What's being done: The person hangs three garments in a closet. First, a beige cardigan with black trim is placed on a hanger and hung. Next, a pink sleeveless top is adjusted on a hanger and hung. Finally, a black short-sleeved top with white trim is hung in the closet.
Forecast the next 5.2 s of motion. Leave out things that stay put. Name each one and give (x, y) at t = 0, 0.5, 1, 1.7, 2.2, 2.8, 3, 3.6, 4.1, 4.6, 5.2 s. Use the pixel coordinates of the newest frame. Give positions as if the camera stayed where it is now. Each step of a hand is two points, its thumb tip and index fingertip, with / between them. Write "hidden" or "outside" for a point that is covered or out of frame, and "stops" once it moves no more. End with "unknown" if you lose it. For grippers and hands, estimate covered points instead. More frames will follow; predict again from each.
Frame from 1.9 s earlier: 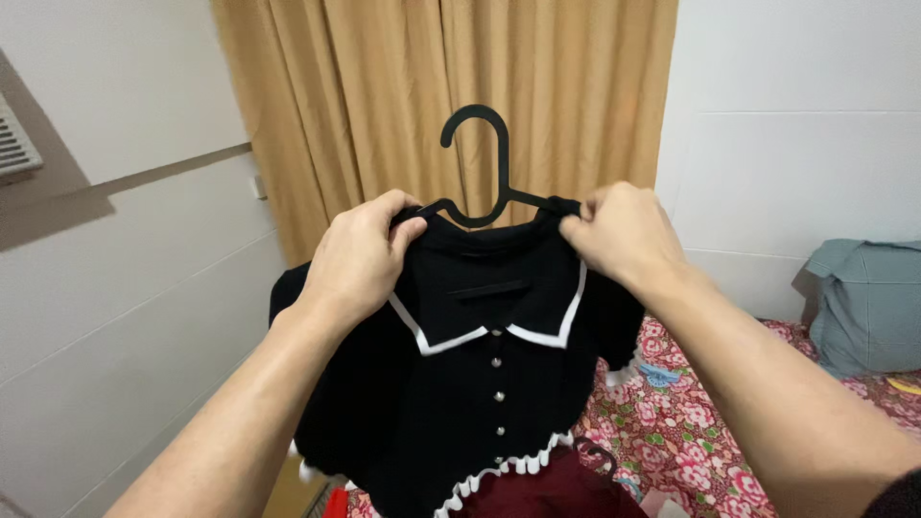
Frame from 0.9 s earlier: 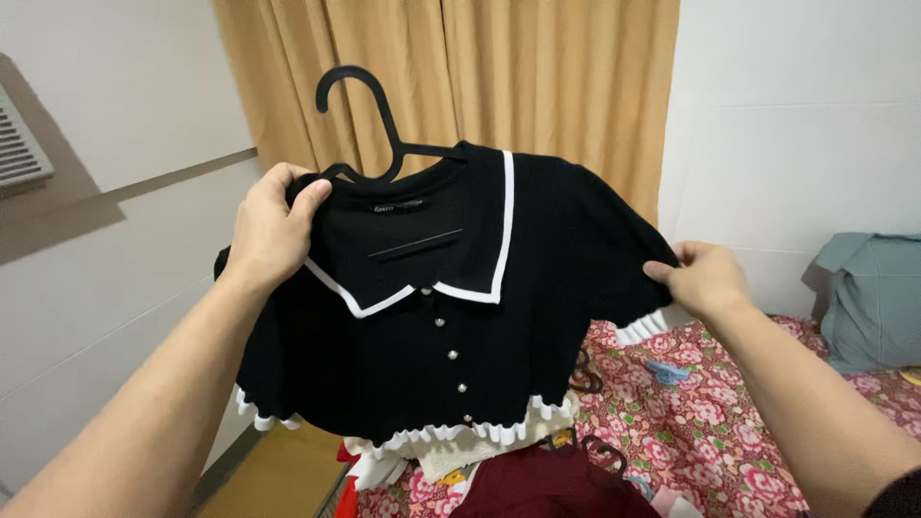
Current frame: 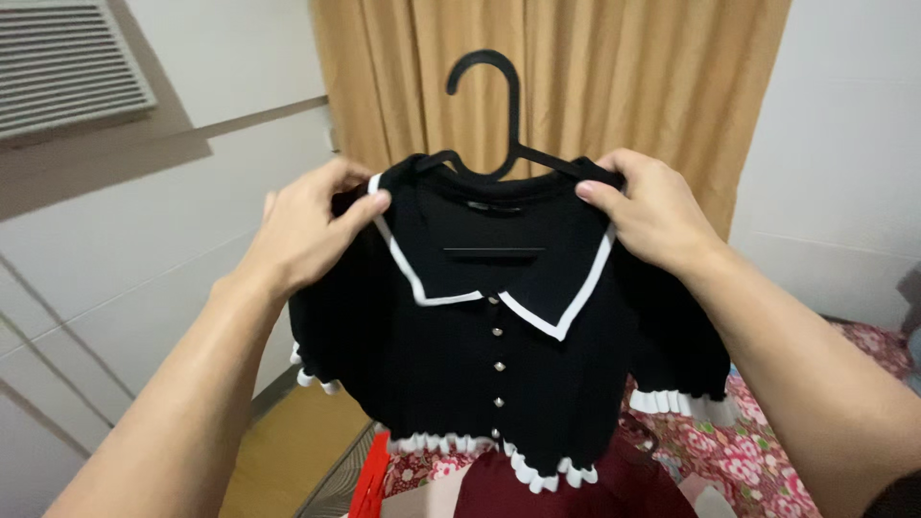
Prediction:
black short-sleeved top with white trim: (497, 314) (470, 312) (468, 320) (422, 306) (403, 307) (393, 326) (391, 336) (383, 353) (373, 339) (344, 284) (344, 299)
black plastic hanger: (504, 164) (495, 169) (485, 170) (452, 147) (424, 146) (369, 177) (357, 188) (347, 190) (316, 183) (304, 93) (299, 122)
left hand: (384, 197)/(368, 179) (301, 269)/(301, 252) (291, 274)/(290, 262) (198, 344)/(194, 334) (119, 353)/(135, 358) (291, 230)/(231, 172) (268, 221)/(251, 207) (252, 217)/(233, 202) (221, 214)/(201, 199) (128, 163)/(98, 118) (53, 170)/(55, 187)
right hand: (581, 186)/(594, 186) (570, 192)/(578, 193) (559, 192)/(568, 190) (523, 171)/(529, 169) (493, 168)/(498, 169) (449, 186)/(455, 188) (439, 194)/(445, 193) (419, 206)/(417, 196) (430, 147)/(426, 154) (438, 111)/(441, 123) (436, 122)/(438, 134)

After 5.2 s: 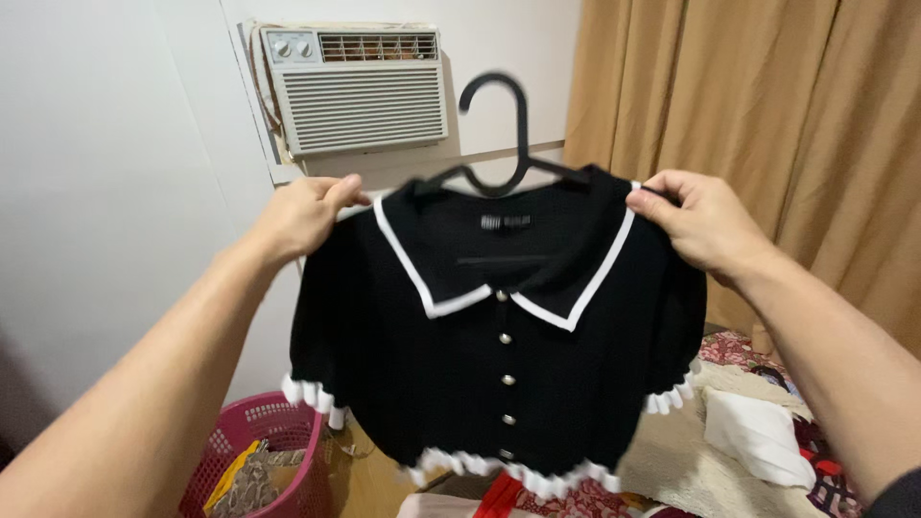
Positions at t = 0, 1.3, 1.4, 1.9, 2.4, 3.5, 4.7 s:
black short-sleeved top with white trim: (501, 328) (487, 382) (486, 383) (489, 370) (468, 383) (215, 422) outside
black plastic hanger: (514, 178) (520, 238) (519, 238) (503, 228) (481, 236) (196, 224) outside
left hand: (361, 186)/(358, 194) (447, 239)/(444, 235) (448, 238)/(445, 234) (431, 232)/(429, 222) (405, 240)/(406, 238) outside unknown
right hand: (635, 197)/(634, 208) (588, 267)/(602, 247) (596, 266)/(606, 251) (606, 246)/(607, 253) (566, 266)/(579, 274) (321, 243)/(340, 254) outside

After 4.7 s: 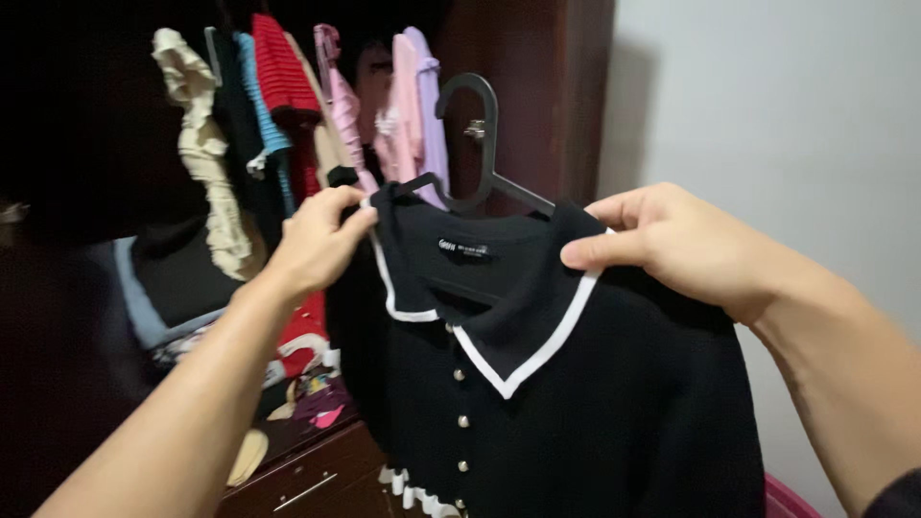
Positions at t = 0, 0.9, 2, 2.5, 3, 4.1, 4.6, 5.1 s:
black short-sleeved top with white trim: (532, 374) (506, 266) (405, 169) (396, 143) (393, 151) (355, 107) (366, 123) (377, 116)
black plastic hanger: (481, 190) (446, 111) (373, 56) hidden hidden hidden hidden hidden
left hand: (370, 215)/(364, 199) (437, 172)/(430, 148) (379, 93)/(374, 85) (368, 82)/(357, 78) (368, 86)/(353, 78) (351, 119)/(349, 119) (361, 138)/(357, 119) (386, 139)/(389, 128)
right hand: (572, 254)/(568, 244) (480, 152)/(491, 147) (391, 86)/(397, 89) (370, 58)/(375, 60) (362, 55)/(366, 58) (359, 139)/(362, 140) (373, 161)/(383, 165) (409, 155)/(415, 158)

